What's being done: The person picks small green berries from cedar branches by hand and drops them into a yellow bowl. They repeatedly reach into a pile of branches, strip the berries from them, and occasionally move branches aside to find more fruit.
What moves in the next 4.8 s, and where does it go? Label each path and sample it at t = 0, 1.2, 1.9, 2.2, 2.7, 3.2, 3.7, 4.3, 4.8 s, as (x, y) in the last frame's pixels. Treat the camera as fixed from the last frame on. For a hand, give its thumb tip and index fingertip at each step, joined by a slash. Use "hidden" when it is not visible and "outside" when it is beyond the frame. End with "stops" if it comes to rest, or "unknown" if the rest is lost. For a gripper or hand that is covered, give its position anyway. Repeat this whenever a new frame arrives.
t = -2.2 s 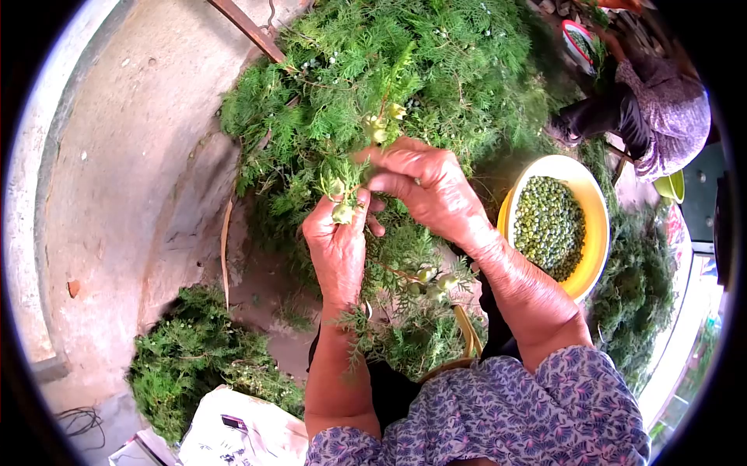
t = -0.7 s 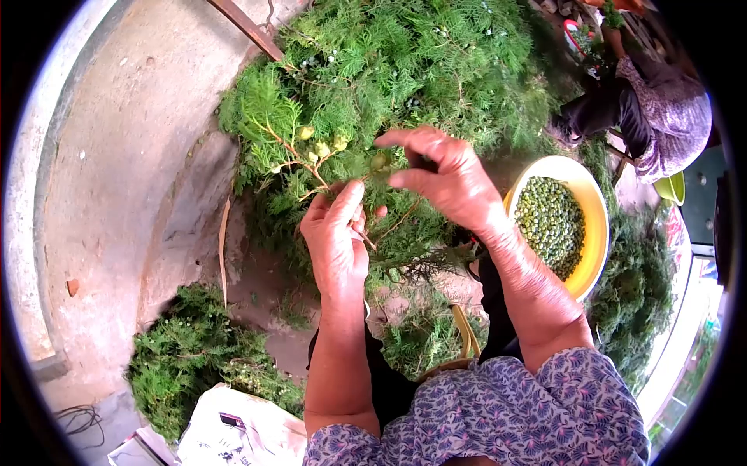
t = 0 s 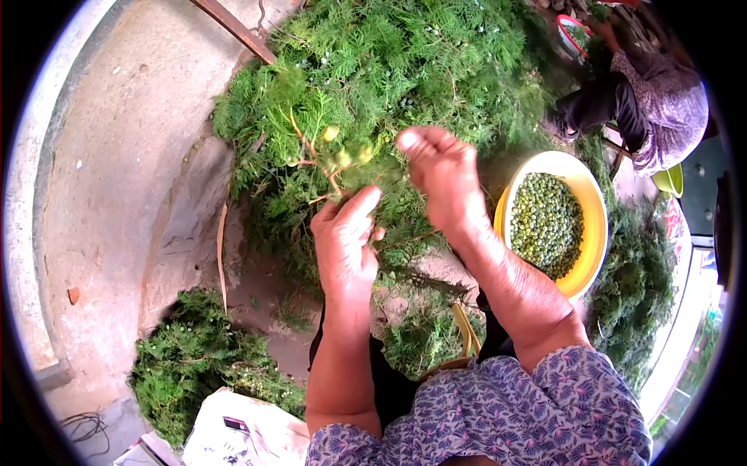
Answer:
cedar branch with green berries: (341, 192) (326, 198) (328, 195) (339, 188) (332, 185) (341, 181) (333, 185) (348, 184) (356, 184)
left hand: (366, 188)/(365, 193) (342, 195)/(341, 203) (358, 193)/(358, 201) (375, 191)/(372, 194) (340, 188)/(345, 187) (355, 189)/(356, 190) (348, 192)/(346, 191) (361, 200)/(365, 202) (365, 204)/(369, 208)
right hand: (402, 136)/(399, 138) (374, 170)/(369, 175) (397, 138)/(392, 139) (372, 170)/(370, 155) (372, 174)/(370, 159) (386, 159)/(381, 152) (406, 149)/(390, 149) (385, 164)/(375, 170) (396, 151)/(382, 155)

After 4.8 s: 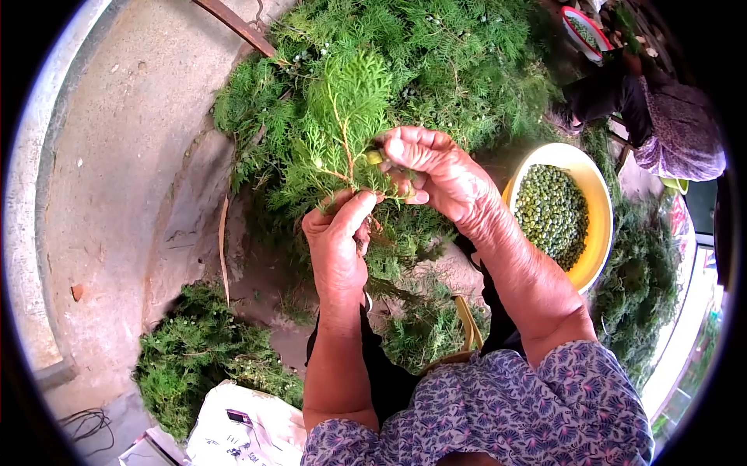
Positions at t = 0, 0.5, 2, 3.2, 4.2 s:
cedar branch with green berries: (353, 175) (355, 174) (334, 180) (351, 184) (393, 435)
left hand: (362, 195)/(366, 199) (371, 194)/(374, 208) (320, 184)/(330, 190) (329, 181)/(341, 184) (311, 446)/(321, 437)
right hand: (392, 140)/(379, 145) (376, 169)/(366, 161) (407, 143)/(391, 167) (437, 120)/(429, 120) (627, 220)/(628, 209)

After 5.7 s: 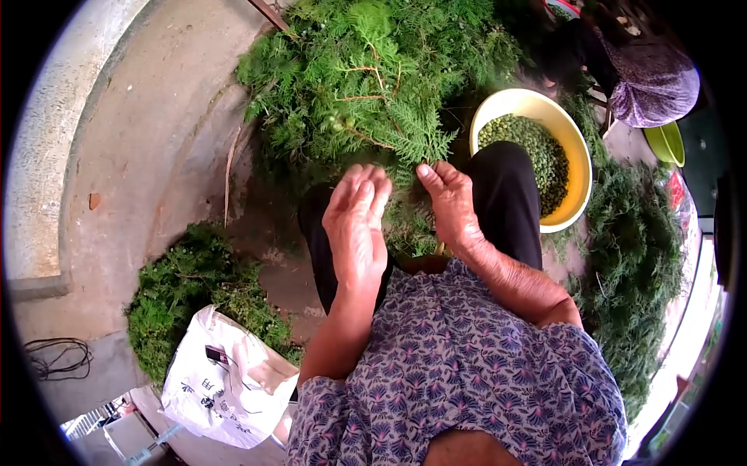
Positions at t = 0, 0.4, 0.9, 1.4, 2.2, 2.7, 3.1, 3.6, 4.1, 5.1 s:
cedar branch with green berries: (385, 105) (381, 130) (390, 160) (397, 201) (409, 220) (407, 225) (403, 220) (402, 225) (383, 183) (368, 160)
left hand: (362, 180)/(364, 170) (343, 162)/(345, 169) (366, 189)/(367, 190) (375, 205)/(376, 214) (394, 215)/(390, 219) (390, 212)/(390, 220) (380, 210)/(379, 217) (385, 207)/(384, 214) (309, 188)/(317, 202) (253, 174)/(261, 168)
right hand: (420, 167)/(426, 187) (408, 206)/(415, 224) (382, 185)/(385, 175) (409, 179)/(402, 181) (414, 169)/(411, 166) (399, 206)/(392, 189) (422, 168)/(414, 177) (389, 200)/(387, 200) (569, 136)/(576, 121) (399, 225)/(399, 241)

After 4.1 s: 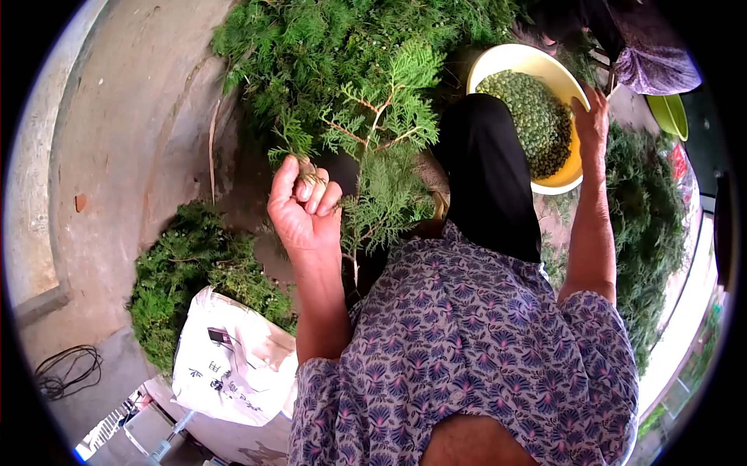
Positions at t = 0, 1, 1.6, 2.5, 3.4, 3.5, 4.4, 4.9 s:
cedar branch with green berries: (373, 146) (354, 120) (396, 96) (412, 101) (425, 95) (411, 104) (345, 127) (332, 119)
left hand: (288, 157)/(298, 172) (224, 150)/(233, 142) (342, 149)/(334, 134) (367, 159)/(357, 128) (295, 148)/(299, 132) (308, 128)/(317, 114) (317, 91)/(347, 68) (298, 108)/(312, 90)
right hand: (577, 96)/(585, 81) (394, 193)/(395, 210) (446, 157)/(446, 184) (457, 147)/(462, 171) (461, 154)/(464, 175) (451, 162)/(450, 184) (447, 183)/(444, 155) (455, 180)/(451, 166)

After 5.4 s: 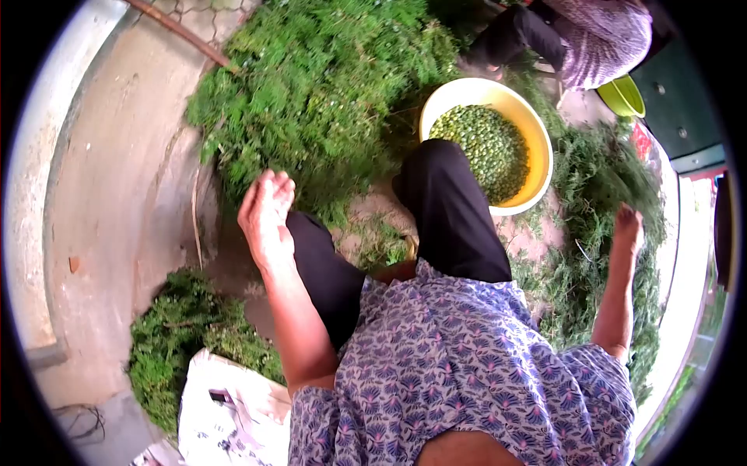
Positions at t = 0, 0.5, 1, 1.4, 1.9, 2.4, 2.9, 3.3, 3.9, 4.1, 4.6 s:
left hand: (262, 180)/(271, 173) (188, 231)/(193, 225) (226, 158)/(231, 156) (256, 118)/(262, 117) (251, 112)/(257, 110) unknown
right hand: (637, 211)/(632, 205) (545, 153)/(539, 147) (417, 105)/(410, 101) (365, 82)/(364, 83) (378, 139)/(376, 138) (369, 135)/(381, 129) (360, 129)/(364, 122) (340, 158)/(336, 155) (372, 135)/(373, 130) (363, 139)/(368, 126) (368, 143)/(370, 132)

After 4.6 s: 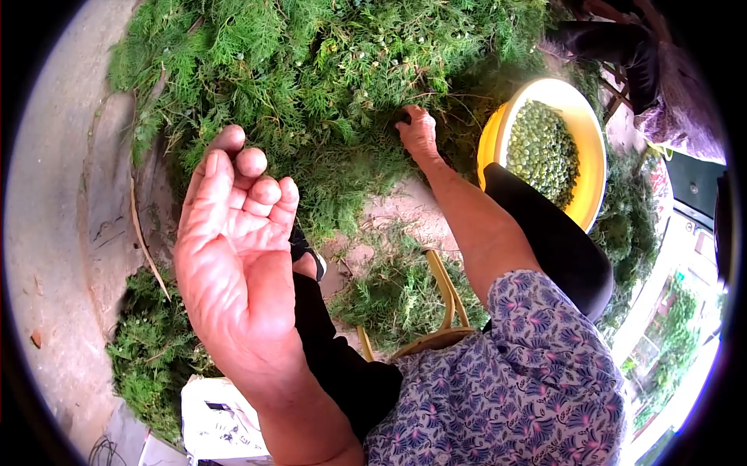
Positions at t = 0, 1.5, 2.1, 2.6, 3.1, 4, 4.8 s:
small thin cedar twig: hidden hidden hidden hidden (403, 121) (328, 173) (332, 152)
left hand: (210, 157)/(232, 134) (208, 151)/(224, 129) (216, 173)/(236, 143) (239, 153)/(261, 127) (258, 145)/(271, 121) (274, 140)/(338, 125) (285, 131)/(332, 116)
right hand: (398, 125)/(404, 108) (522, 128)/(521, 127) (408, 121)/(414, 113) (412, 123)/(417, 116) (417, 117)/(420, 111) (349, 188)/(325, 145) (368, 164)/(359, 132)

